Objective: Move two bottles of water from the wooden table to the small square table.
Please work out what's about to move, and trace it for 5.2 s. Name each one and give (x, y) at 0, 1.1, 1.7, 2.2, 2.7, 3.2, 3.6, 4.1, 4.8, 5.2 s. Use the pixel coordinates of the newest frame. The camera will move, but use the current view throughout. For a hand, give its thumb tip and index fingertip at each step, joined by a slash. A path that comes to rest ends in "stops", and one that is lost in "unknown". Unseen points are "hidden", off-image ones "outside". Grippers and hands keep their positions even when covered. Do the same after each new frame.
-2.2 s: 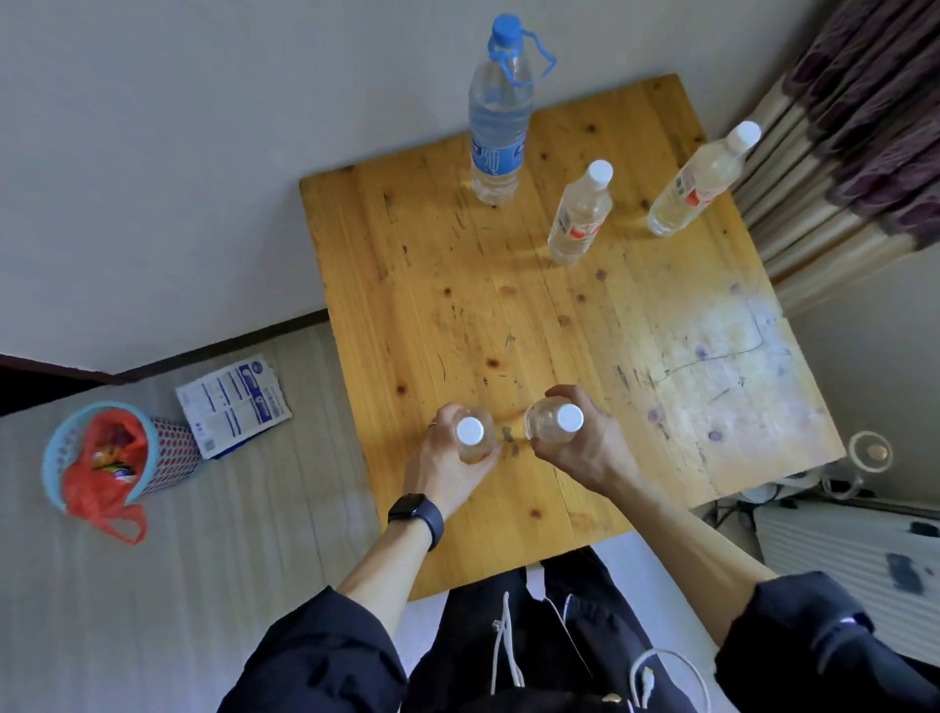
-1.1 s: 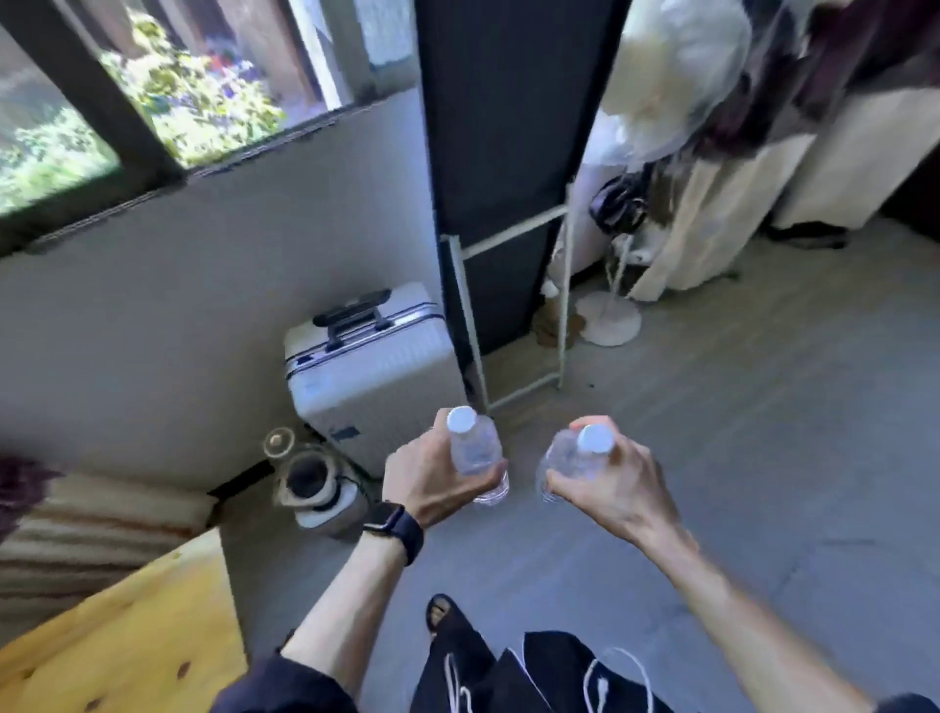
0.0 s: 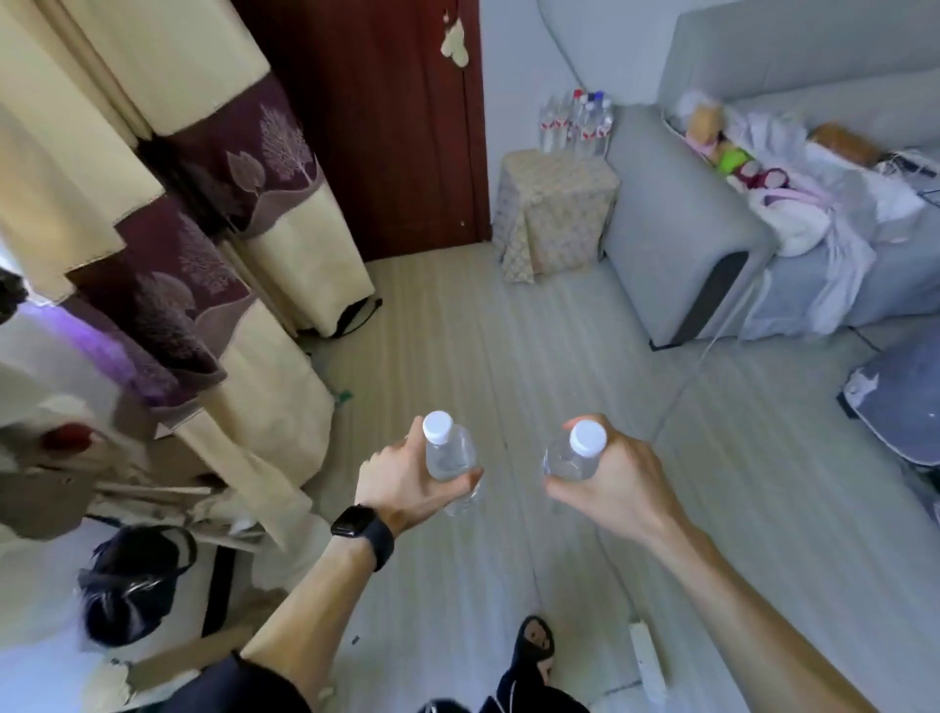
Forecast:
small white-capped water bottle: (451, 459) (553, 154) (560, 116) (553, 94) (564, 120) (560, 142) (561, 140) (558, 123) (551, 116) (551, 118)
small white-capped water bottle: (573, 457) (628, 154) (616, 104) (595, 86) (589, 121) (580, 141) (580, 131) (572, 115) stops
left hand: (480, 467)/(434, 438) (571, 138)/(543, 136) (574, 98)/(550, 98) (568, 81)/(553, 85) (577, 109)/(560, 111) (570, 134)/(557, 133) (567, 131)/(559, 133) (564, 117)/(557, 117) (556, 111)/(549, 108) (559, 99)/(548, 98)
right hand: (545, 479)/(568, 438) (614, 145)/(624, 143) (602, 90)/(613, 91) (587, 77)/(594, 75) (583, 109)/(584, 111) (577, 130)/(576, 131) (582, 119)/(579, 119) (574, 104)/(572, 101) (568, 107)/(563, 102) (571, 96)/(571, 91)

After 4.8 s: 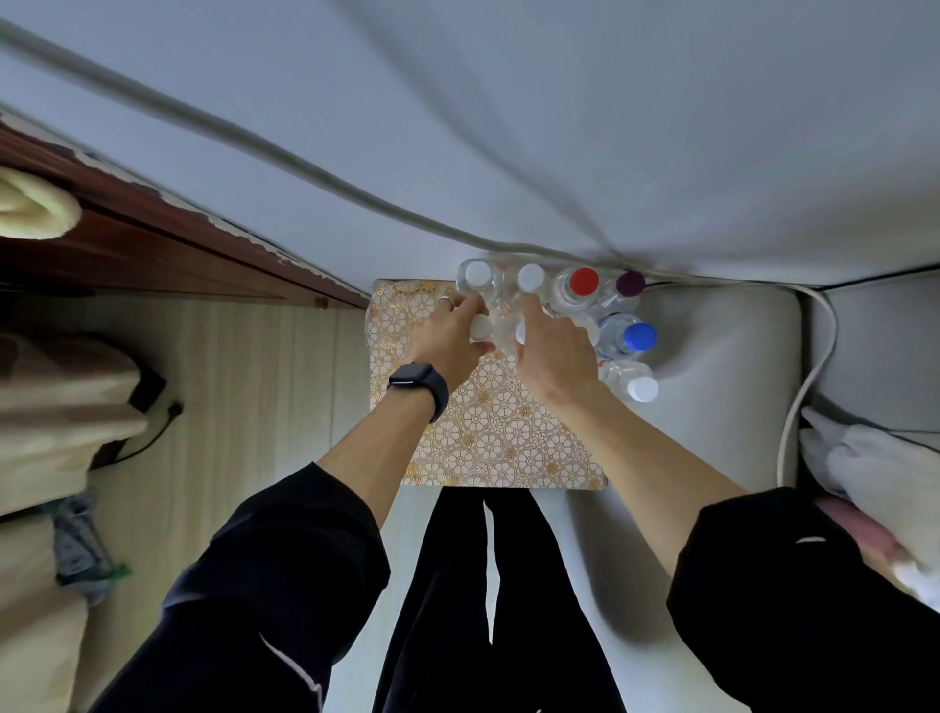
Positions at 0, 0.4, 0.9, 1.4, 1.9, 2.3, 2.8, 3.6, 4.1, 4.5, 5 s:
left hand: (491, 344)/(476, 318) (486, 368)/(468, 315) (414, 577)/(402, 521) outside outside outside unknown
right hand: (532, 339)/(528, 301) (526, 384)/(543, 334) (523, 595)/(521, 556) outside/(312, 690) outside outside unknown

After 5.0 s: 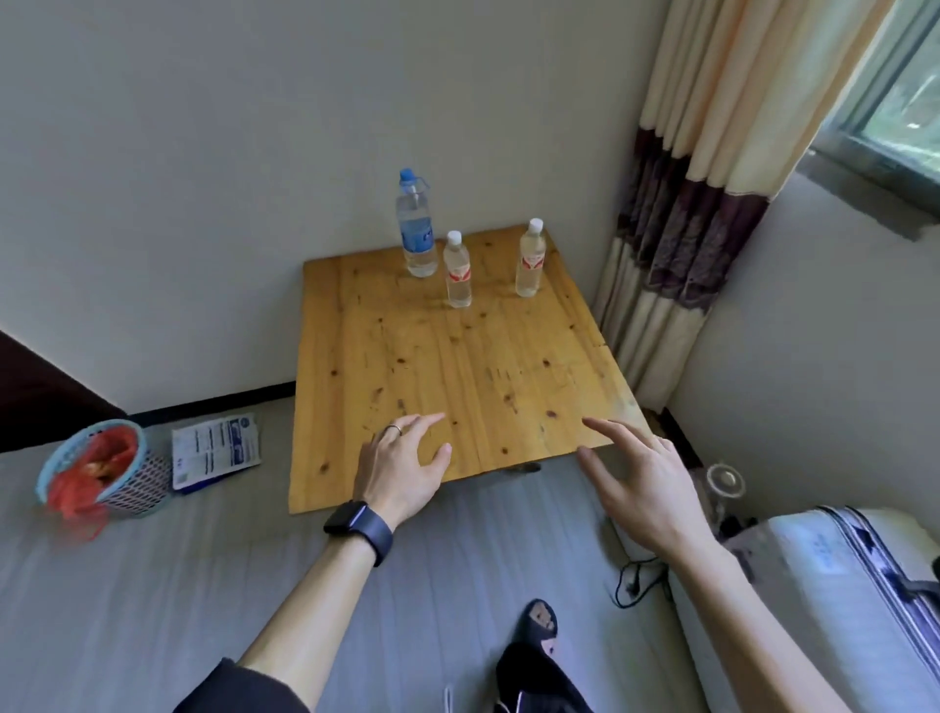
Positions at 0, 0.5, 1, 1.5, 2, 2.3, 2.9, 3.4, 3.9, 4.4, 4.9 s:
small white-capped water bottle: (458, 272) (458, 272) (458, 272) (460, 270) (458, 286) (456, 337) (453, 350) (460, 349) (574, 405) outside outside
small white-capped water bottle: (530, 260) (530, 260) (530, 260) (529, 258) (526, 280) (504, 334) (500, 351) (502, 353) (626, 437) outside outside
left hand: (447, 445)/(443, 416) (479, 376)/(475, 362) (460, 263)/(450, 246) (461, 250)/(451, 240) (459, 266)/(455, 262) (458, 316)/(454, 307) (471, 332)/(447, 310) (475, 337)/(460, 318) (588, 397)/(592, 375) outside outside
right hand: (581, 449)/(584, 418) (555, 354)/(556, 343) (528, 257)/(536, 247) (525, 230)/(530, 219) (528, 255)/(533, 249) (506, 305)/(508, 297) (479, 332)/(496, 307) (485, 335)/(503, 320) (607, 401)/(637, 392) outside unknown

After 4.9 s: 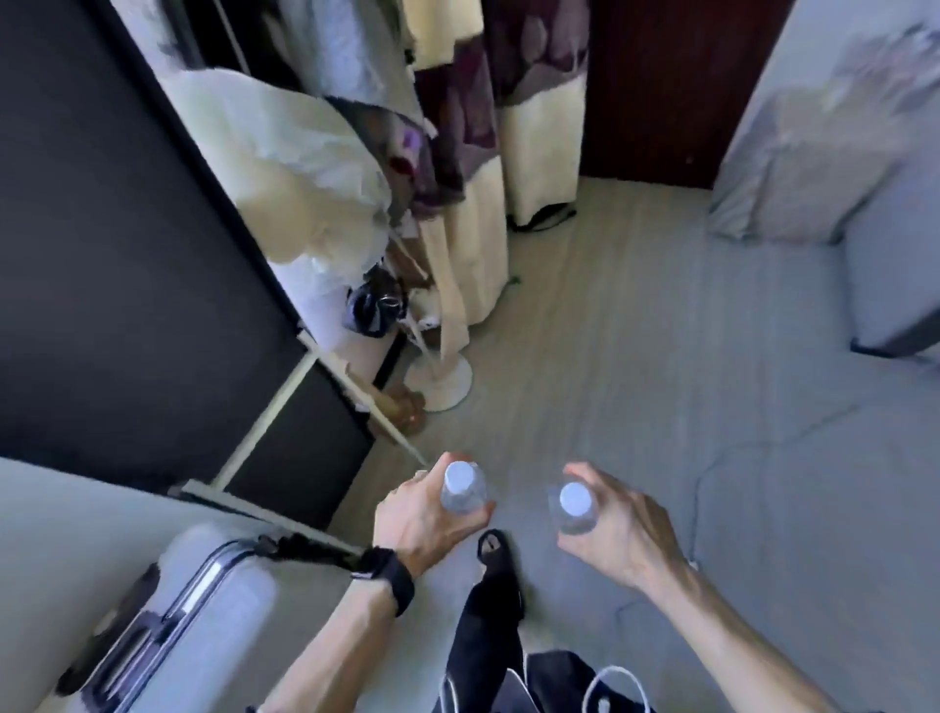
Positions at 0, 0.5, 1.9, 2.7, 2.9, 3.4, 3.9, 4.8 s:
small white-capped water bottle: (464, 490) (592, 270) (839, 51) (895, 32) (894, 33) (869, 65) (866, 62) (868, 48)
small white-capped water bottle: (573, 507) (670, 332) (893, 64) outside outside (904, 64) (904, 67) (888, 47)
left hand: (492, 506)/(466, 476) (617, 286)/(599, 266) (855, 60)/(843, 56) (911, 33)/(894, 38) (909, 34)/(892, 39) (879, 69)/(865, 71) (869, 70)/(858, 67) (866, 56)/(857, 55)
right hand: (557, 534)/(563, 467) (650, 353)/(672, 323) (868, 75)/(891, 63) outside outside (897, 68)/(902, 67) (899, 71)/(901, 69) (891, 47)/(892, 48)

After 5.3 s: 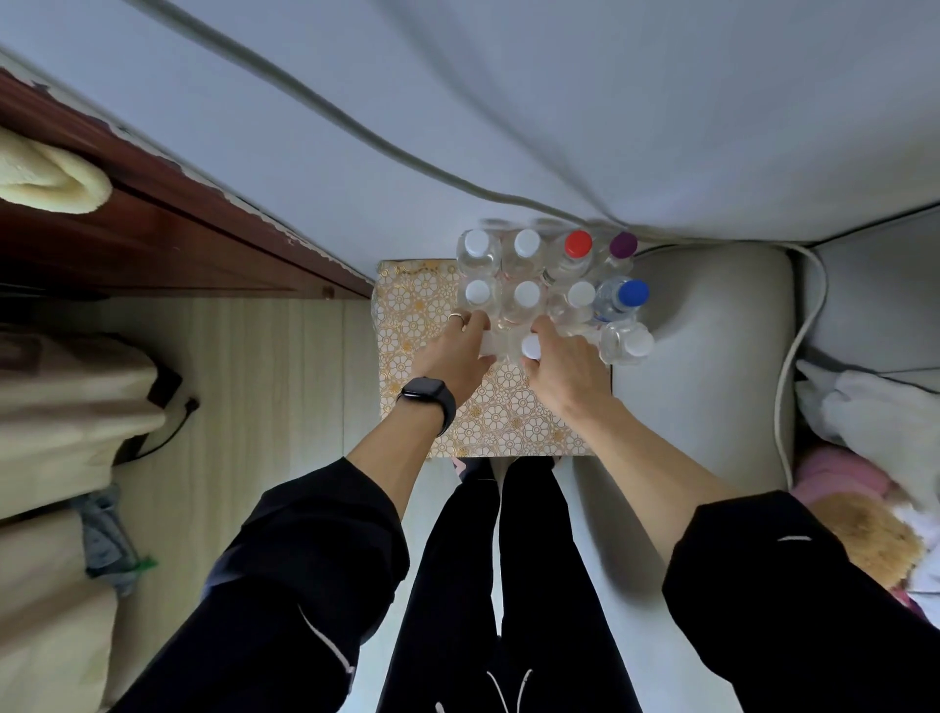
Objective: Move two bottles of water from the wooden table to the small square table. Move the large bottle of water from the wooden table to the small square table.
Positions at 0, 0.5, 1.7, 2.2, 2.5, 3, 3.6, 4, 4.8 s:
small white-capped water bottle: (491, 343) (484, 362) hidden hidden hidden hidden hidden hidden hidden
small white-capped water bottle: (527, 344) (534, 371) hidden hidden hidden hidden hidden hidden hidden
left hand: (492, 354)/(480, 331) (468, 404)/(455, 356) outside outside unknown
right hand: (529, 354)/(537, 328) (549, 417)/(552, 385) outside outside unknown

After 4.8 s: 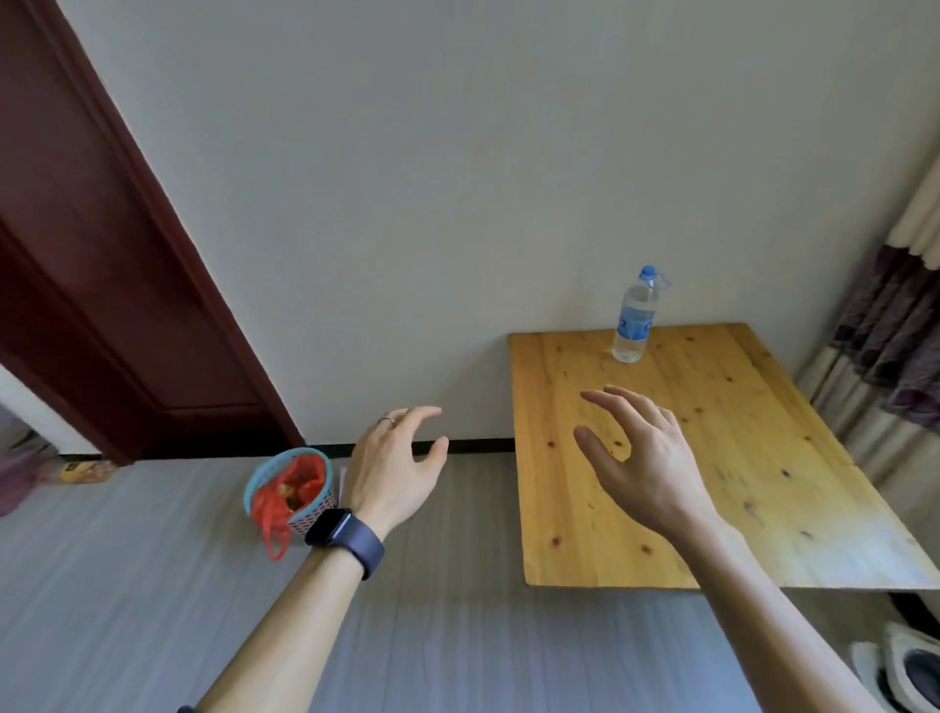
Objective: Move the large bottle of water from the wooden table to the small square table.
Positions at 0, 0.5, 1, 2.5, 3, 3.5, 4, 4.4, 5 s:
large blue-capped water bottle: (636, 316) (636, 316) (636, 316) (621, 299) (643, 357) (664, 522) outside hidden hidden
left hand: (440, 437)/(438, 409) (455, 350)/(457, 337) (537, 282)/(544, 274) (631, 275)/(631, 266) (652, 311)/(661, 323) (669, 471)/(700, 475) outside unknown
right hand: (579, 430)/(585, 391) (536, 346)/(547, 327) (587, 308)/(610, 298) (607, 301)/(640, 295) (615, 346)/(661, 345) (610, 497)/(676, 532) outside unknown

